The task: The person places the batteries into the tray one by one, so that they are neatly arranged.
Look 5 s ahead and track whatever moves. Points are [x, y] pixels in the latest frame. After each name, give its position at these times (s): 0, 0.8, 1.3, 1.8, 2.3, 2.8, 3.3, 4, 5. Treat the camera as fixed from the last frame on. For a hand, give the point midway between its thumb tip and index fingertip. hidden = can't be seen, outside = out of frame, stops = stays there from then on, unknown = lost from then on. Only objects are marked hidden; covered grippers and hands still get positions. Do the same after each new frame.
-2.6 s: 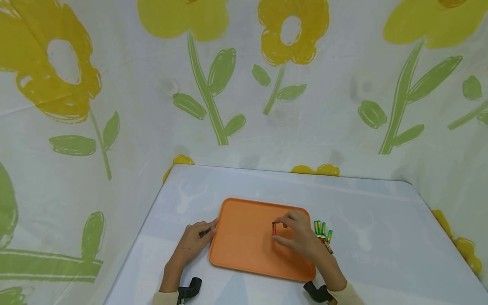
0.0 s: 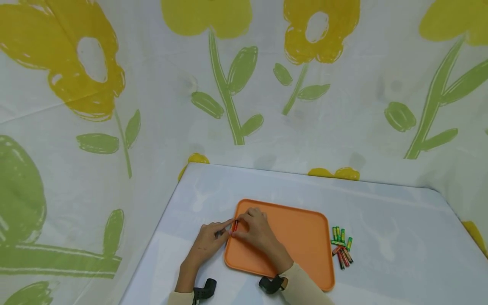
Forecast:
red and black battery: [336, 250] [336, 250] [336, 250] [336, 250] [340, 248] [326, 241] [293, 235] [264, 232] [242, 228]
right hand: [232, 230] [281, 227] [331, 245] [337, 253] [339, 250] [325, 244] [294, 239] [263, 235] [241, 231]

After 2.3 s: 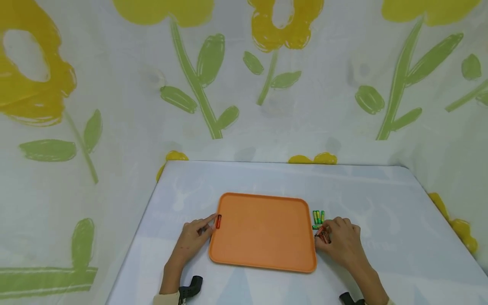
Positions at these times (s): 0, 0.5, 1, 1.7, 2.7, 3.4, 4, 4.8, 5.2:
red and black battery: [319, 232] [306, 227] [274, 224] [246, 224] [225, 223] stops
right hand: [319, 234] [306, 230] [276, 228] [245, 228] [224, 226] [229, 220] [284, 230] [320, 241] [320, 243]

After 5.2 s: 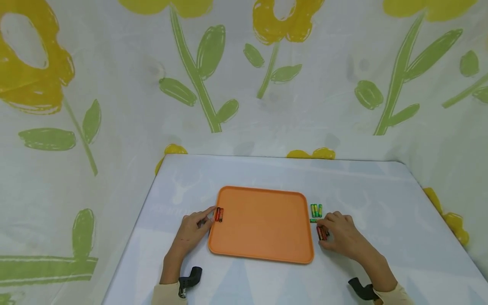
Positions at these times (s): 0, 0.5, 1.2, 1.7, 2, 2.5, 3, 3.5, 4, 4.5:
red and black battery: [319, 233] [319, 243] [315, 235] [286, 224] [268, 221] [246, 218] [234, 217] [226, 214] stops
right hand: [317, 236] [319, 240] [314, 239] [286, 228] [268, 224] [246, 222] [233, 221] [225, 218] [225, 218] [255, 226]

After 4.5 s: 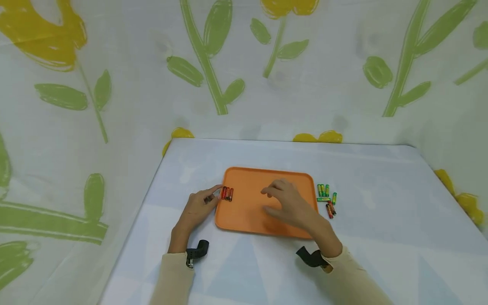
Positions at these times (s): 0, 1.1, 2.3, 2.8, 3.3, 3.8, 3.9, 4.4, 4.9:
red and black battery: [329, 212] [330, 212] [296, 208] [277, 204] [259, 203] [249, 198] [246, 198] [238, 195] [234, 195]
right hand: [261, 203] [328, 213] [296, 212] [275, 208] [258, 205] [246, 202] [243, 202] [235, 198] [231, 197]

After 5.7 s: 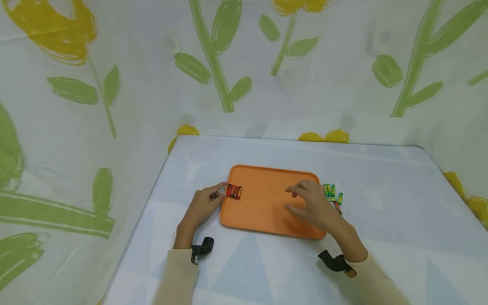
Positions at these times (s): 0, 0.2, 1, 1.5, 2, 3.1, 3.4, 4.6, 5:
red and black battery: [338, 208] [338, 208] [339, 208] [338, 209] [341, 211] [287, 199] [272, 197] [248, 193] [244, 193]
right hand: [285, 202] [308, 206] [339, 210] [336, 211] [340, 213] [285, 202] [270, 200] [245, 196] [242, 196]

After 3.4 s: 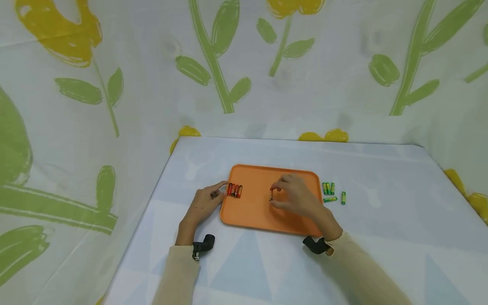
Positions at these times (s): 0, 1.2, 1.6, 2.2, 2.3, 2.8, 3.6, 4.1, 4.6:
red and black battery: [271, 195] [247, 192] stops
green and yellow battery: [343, 197] [343, 197] [343, 197] [343, 197] [343, 197] [343, 197] [343, 197] [338, 196] [313, 195]
right hand: [269, 198] [244, 195] [242, 195] [247, 188] [255, 186] [319, 191] [342, 199] [337, 199] [313, 199]

